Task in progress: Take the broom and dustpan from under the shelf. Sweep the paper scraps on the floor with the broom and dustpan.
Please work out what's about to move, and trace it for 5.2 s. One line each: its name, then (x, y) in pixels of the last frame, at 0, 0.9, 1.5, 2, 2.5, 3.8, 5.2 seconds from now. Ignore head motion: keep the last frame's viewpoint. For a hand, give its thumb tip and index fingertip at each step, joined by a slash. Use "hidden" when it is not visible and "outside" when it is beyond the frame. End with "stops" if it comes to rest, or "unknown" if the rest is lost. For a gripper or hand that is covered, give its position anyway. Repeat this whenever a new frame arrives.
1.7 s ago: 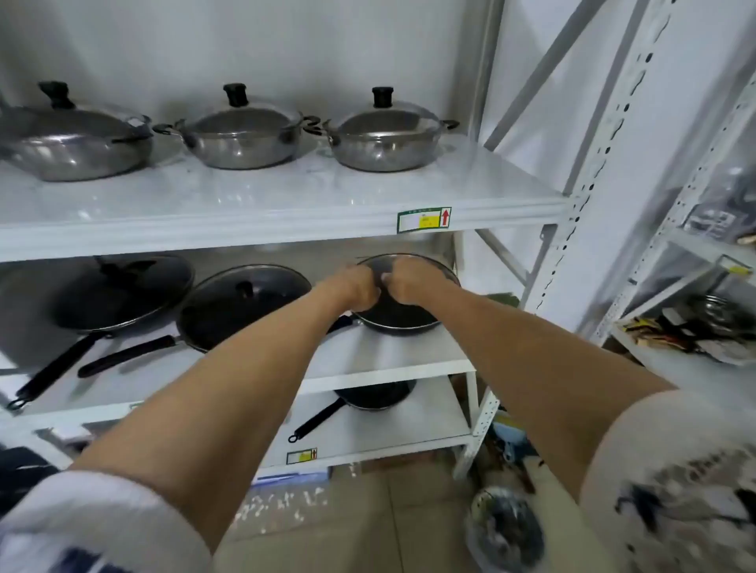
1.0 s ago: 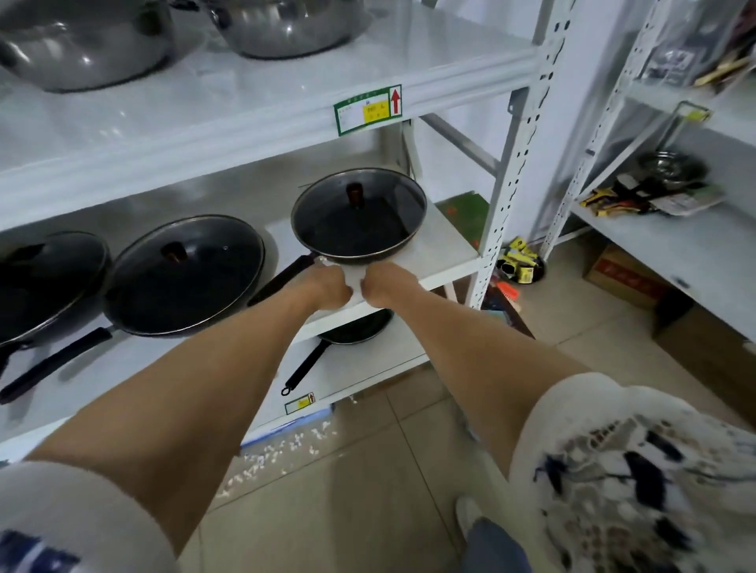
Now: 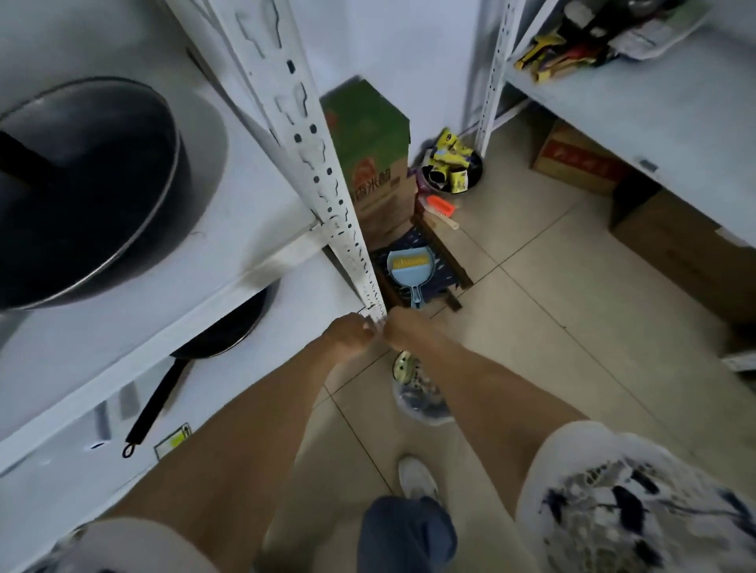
small blue hand broom with yellow bristles: (410, 266) (408, 273) (410, 270) (412, 270) (418, 281) (275, 439) hidden
left hand: (371, 325)/(363, 334) (409, 308)/(405, 299) (413, 304)/(416, 305) (411, 304)/(415, 306) (406, 321)/(402, 312) (221, 469)/(222, 460) (211, 419)/(211, 411)
right hand: (384, 325)/(391, 327) (418, 301)/(422, 293) (418, 295)/(423, 288) (421, 291)/(430, 280) (426, 303)/(432, 298) (282, 436)/(285, 427) (244, 388)/(244, 376)

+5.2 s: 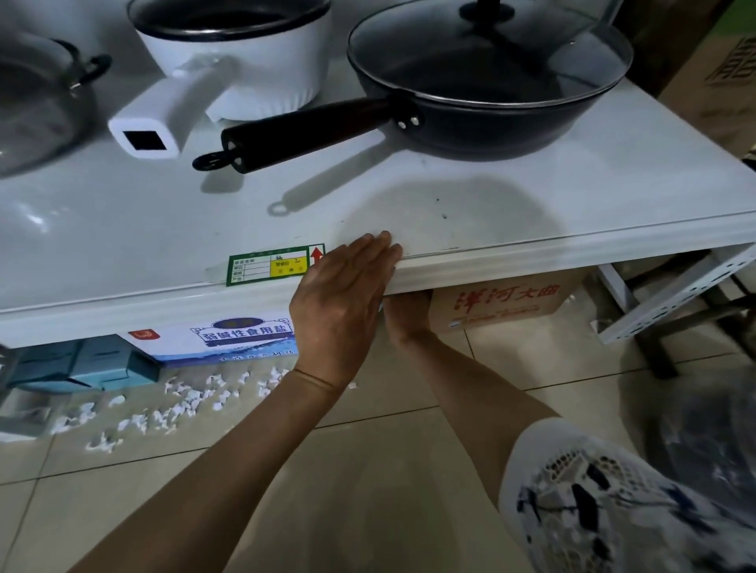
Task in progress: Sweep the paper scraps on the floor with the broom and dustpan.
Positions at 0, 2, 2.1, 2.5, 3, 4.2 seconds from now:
small blue hand broom with yellow bristles: hidden hidden hidden (392, 333) (405, 337) (368, 396)
right hand: (388, 291)/(392, 275) (383, 309)/(387, 297) (389, 338)/(393, 333) (401, 408)/(403, 398) (407, 360)/(404, 350) (398, 372)/(397, 370)

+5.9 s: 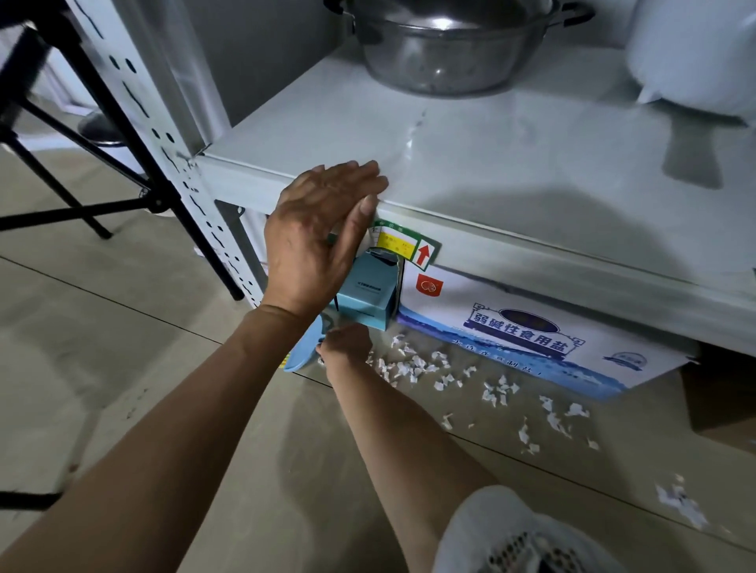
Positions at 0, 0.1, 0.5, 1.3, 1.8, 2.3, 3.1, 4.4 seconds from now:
small blue hand broom with yellow bristles: hidden (312, 345) (403, 393) (461, 397) (413, 357) (498, 400) (418, 428) (577, 426)
white paper scraps: (455, 380) (456, 381) (499, 394) (515, 401) (535, 414) (497, 439) (558, 438) (581, 481)
left hand: (366, 191)/(379, 174) (365, 192)/(378, 174) (367, 189)/(378, 173) (364, 191)/(379, 175) (366, 183)/(381, 171) (369, 184)/(381, 174) (638, 275)/(641, 243) (663, 270)/(667, 248)

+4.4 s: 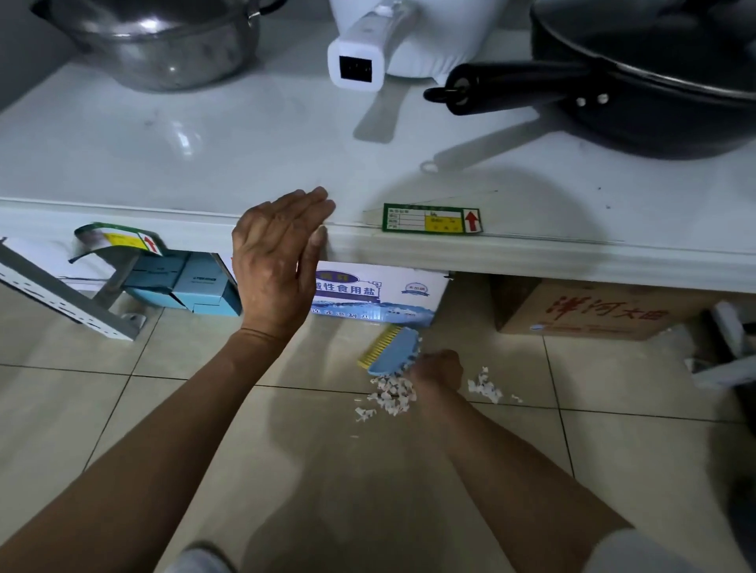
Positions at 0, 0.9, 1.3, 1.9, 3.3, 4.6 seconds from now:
small blue hand broom with yellow bristles: (393, 352) (395, 400) (505, 415) (491, 358) (564, 475) (599, 454)
white paper scraps: (393, 393) (475, 383) (515, 391) (494, 422) (566, 412) (591, 404)
left hand: (310, 219)/(324, 201) (312, 220)/(326, 200) (315, 221)/(327, 201) (626, 266)/(635, 235) (645, 248)/(665, 228) (656, 250)/(671, 227)
right hand: (419, 358)/(425, 360) (430, 388)/(433, 387) (535, 427)/(540, 423) (528, 368)/(526, 367) (610, 460)/(591, 452) (642, 441)/(625, 431)

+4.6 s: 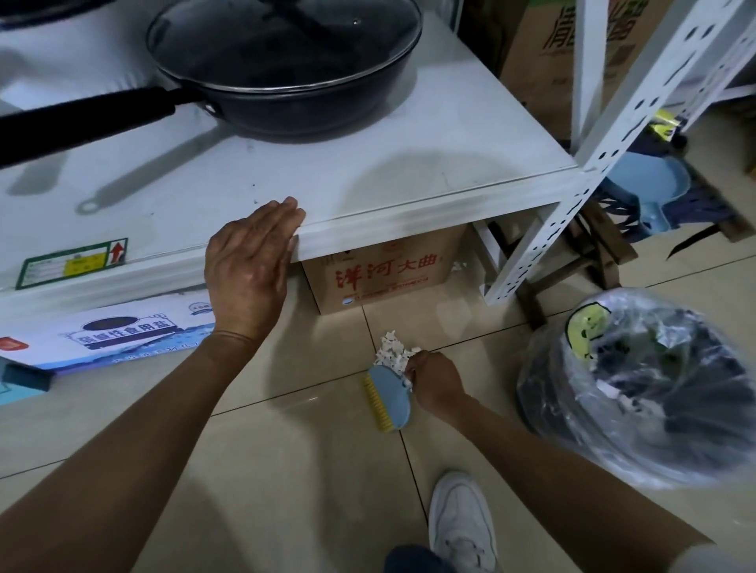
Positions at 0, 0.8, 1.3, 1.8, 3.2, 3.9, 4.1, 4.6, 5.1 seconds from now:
small blue hand broom with yellow bristles: (389, 397) (442, 299) (456, 293) hidden hidden (465, 302) hidden hidden hidden
white paper scraps: (395, 353) (403, 375) stops
left hand: (286, 231)/(297, 207) (291, 237)/(297, 205) (451, 314)/(461, 275) (459, 297)/(472, 287) (495, 258)/(489, 255) (453, 304)/(471, 293) (470, 283)/(464, 291) (486, 240)/(479, 229) (484, 269)/(483, 264)
right hand: (416, 373)/(409, 369) (464, 288)/(457, 297) (472, 285)/(465, 300) (471, 289)/(463, 298) (537, 240)/(555, 229) stops

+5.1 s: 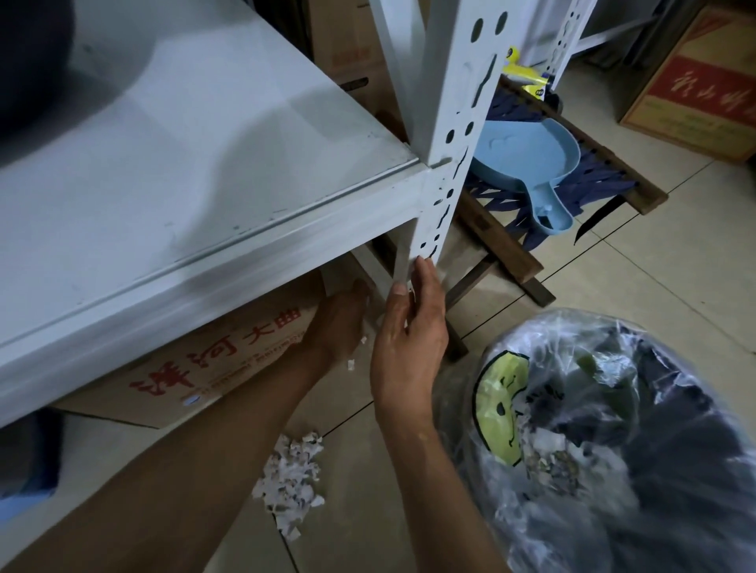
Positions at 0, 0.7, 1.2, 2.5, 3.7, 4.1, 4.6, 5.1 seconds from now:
small blue hand broom with yellow bristles: hidden (347, 349) (348, 406) (317, 362) (318, 455) (218, 534) (196, 554) (235, 550)
white paper scraps: (291, 480) (291, 480) (291, 480) (291, 480) (291, 480) (239, 537) (242, 562) (245, 556)
left hand: (369, 305)/(366, 298) (342, 346)/(353, 333) (355, 442)/(348, 451) (267, 453)/(265, 406) (279, 555)/(244, 468) (252, 571)/(223, 503) outside/(198, 532) outside/(200, 524)
right hand: (403, 282)/(425, 255) (404, 281)/(424, 254) (407, 283)/(422, 259) (323, 370)/(329, 365) (331, 480)/(319, 451) outside outside/(224, 563) outside

